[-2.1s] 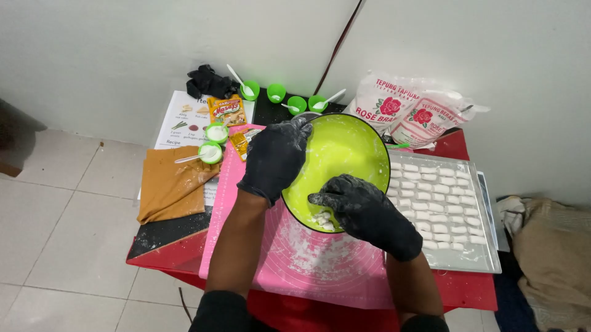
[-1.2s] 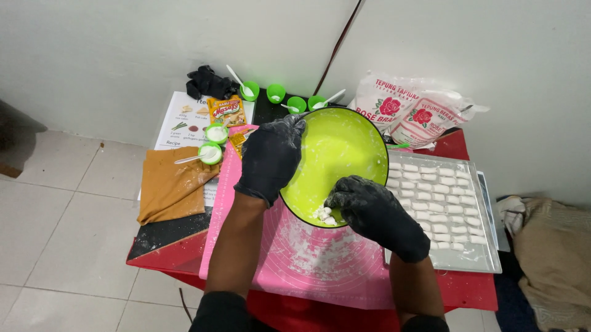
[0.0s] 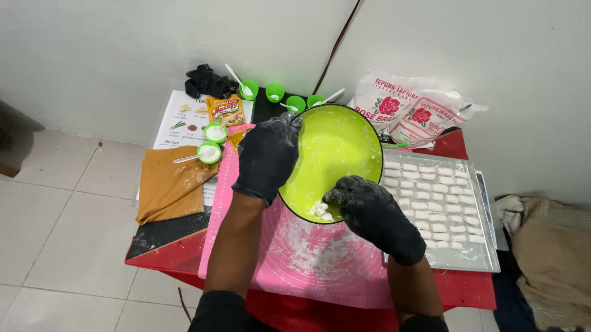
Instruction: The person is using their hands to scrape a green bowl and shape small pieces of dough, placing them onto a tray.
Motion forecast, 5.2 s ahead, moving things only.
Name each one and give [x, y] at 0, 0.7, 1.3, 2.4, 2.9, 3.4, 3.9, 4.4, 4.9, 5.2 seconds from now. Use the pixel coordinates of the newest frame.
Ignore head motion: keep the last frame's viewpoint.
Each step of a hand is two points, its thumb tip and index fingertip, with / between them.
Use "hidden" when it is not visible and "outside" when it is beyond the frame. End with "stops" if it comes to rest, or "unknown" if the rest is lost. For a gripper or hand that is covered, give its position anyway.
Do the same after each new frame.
lime green bowl with black rim: [329, 163] [301, 195] [305, 205] [308, 209] stops
small lump of white dough: [321, 210] [291, 245] [291, 245] [300, 260] [300, 261] [303, 260] [303, 260] [302, 243] [304, 244] [309, 243]
left hand: [301, 123]/[298, 118] [282, 159]/[279, 159] [280, 172]/[276, 175] [280, 181]/[280, 180] [281, 181]/[281, 182] [284, 177]/[283, 178] [283, 178]/[283, 179] [281, 180]/[283, 180] [288, 180]/[290, 178] [289, 181]/[291, 179]
right hand: [336, 208]/[333, 200] [352, 209]/[343, 199] [348, 209]/[341, 201] [299, 272]/[295, 255] [297, 273]/[296, 256] [298, 271]/[297, 256] [298, 269]/[295, 256] [297, 249]/[295, 241] [316, 242]/[305, 232] [323, 240]/[315, 231]

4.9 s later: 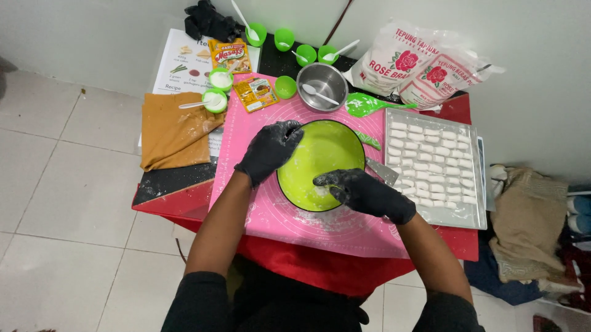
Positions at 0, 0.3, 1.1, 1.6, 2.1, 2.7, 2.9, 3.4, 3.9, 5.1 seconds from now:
small lump of white dough: [321, 190] [321, 191] [320, 190] hidden hidden hidden hidden [308, 207] [295, 200] [310, 147]
right hand: [327, 192]/[316, 183] [330, 193]/[323, 184] [328, 191]/[320, 181] [319, 212]/[313, 197] [321, 208]/[318, 192] [314, 218]/[315, 209] [310, 216]/[312, 211] [307, 210]/[296, 199] [289, 201]/[288, 193] [310, 156]/[312, 145]

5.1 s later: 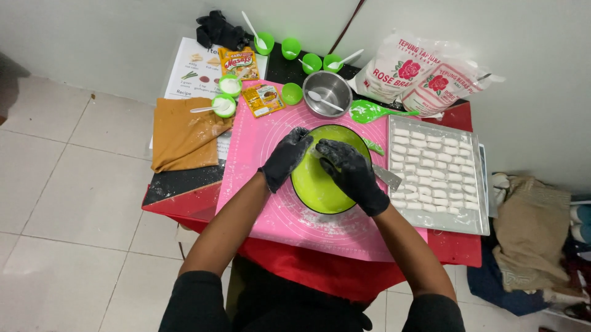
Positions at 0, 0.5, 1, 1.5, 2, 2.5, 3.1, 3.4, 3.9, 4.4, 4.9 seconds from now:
right hand: [317, 161]/[319, 150] [335, 157]/[322, 144] [327, 160]/[316, 155] [322, 157]/[322, 149] [332, 156]/[329, 142] [333, 158]/[325, 144] [321, 162]/[315, 149] [317, 168]/[312, 160] [306, 182]/[300, 177] [320, 209]/[314, 202] [355, 177]/[347, 166]

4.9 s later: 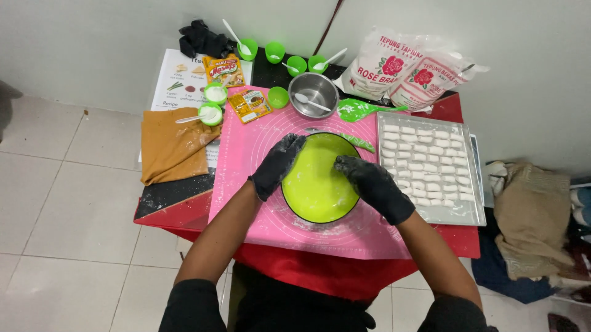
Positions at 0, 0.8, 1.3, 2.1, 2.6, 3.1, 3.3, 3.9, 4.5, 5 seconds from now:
lime green bowl with black rim: [320, 178] [322, 175] [322, 179] [322, 179] [322, 180] [322, 181] [322, 182] [314, 191] stops
small lump of white dough: hidden hidden hidden [304, 182] hidden hidden hidden [307, 192] [323, 160] hidden
left hand: [303, 137]/[302, 143] [300, 137]/[297, 140] [299, 138]/[298, 139] [305, 138]/[304, 140] [302, 139]/[296, 140] [304, 140]/[299, 141] [305, 140]/[301, 141] [311, 146]/[308, 151] [324, 157]/[324, 138] [320, 165]/[325, 158]
right hand: [345, 178]/[337, 168] [339, 206]/[335, 189] [325, 225]/[326, 210] [307, 184]/[300, 174] [289, 186]/[291, 181] [301, 216]/[296, 208] [314, 218]/[306, 214] [307, 191]/[301, 180] [326, 160]/[323, 145] [333, 157]/[331, 146]

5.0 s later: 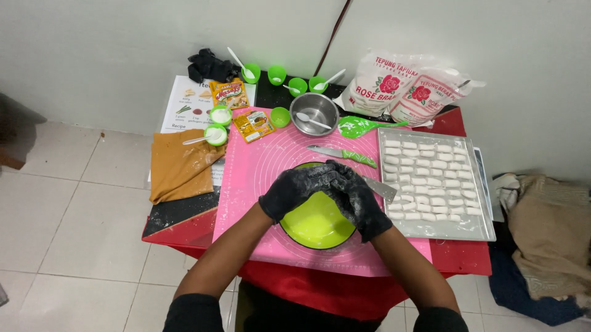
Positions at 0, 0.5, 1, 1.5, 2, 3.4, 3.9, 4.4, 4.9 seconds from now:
left hand: [321, 182]/[326, 175] [324, 185]/[332, 175] [308, 162]/[312, 162] [309, 166]/[318, 164] [305, 153]/[311, 182] [307, 167]/[311, 172] [311, 161]/[323, 162] [304, 155]/[319, 179] [311, 185]/[317, 175]
right hand: [333, 174]/[331, 163] [338, 179]/[335, 168] [332, 192]/[329, 174] [324, 232]/[322, 216] [333, 233]/[327, 222] [306, 195]/[306, 182] [340, 195]/[337, 185] [336, 206]/[329, 196] [341, 200]/[333, 189]

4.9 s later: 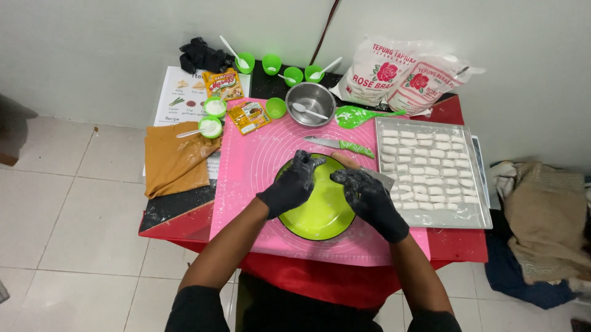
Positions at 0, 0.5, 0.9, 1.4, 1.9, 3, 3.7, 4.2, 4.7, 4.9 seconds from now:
lime green bowl with black rim: [316, 196] [317, 196] [321, 198] [323, 197] [324, 197] [318, 197] [308, 193] stops
small lump of white dough: hidden hidden hidden hidden hidden hidden [318, 165] [327, 169] [332, 169] [335, 171]
left hand: [308, 176]/[314, 166] [307, 179]/[310, 169] [298, 176]/[302, 167] [307, 177]/[310, 170] [323, 187]/[319, 183] [307, 176]/[307, 164] [317, 166]/[315, 165] [328, 171]/[326, 165] [331, 171]/[331, 165] [334, 174]/[334, 167]
right hand: [338, 191]/[330, 180] [344, 177]/[343, 161] [346, 178]/[342, 159] [350, 178]/[344, 158] [351, 177]/[347, 157] [346, 178]/[342, 159] [339, 187]/[336, 179] [343, 186]/[340, 183] [344, 193]/[342, 183] [347, 182]/[340, 180]

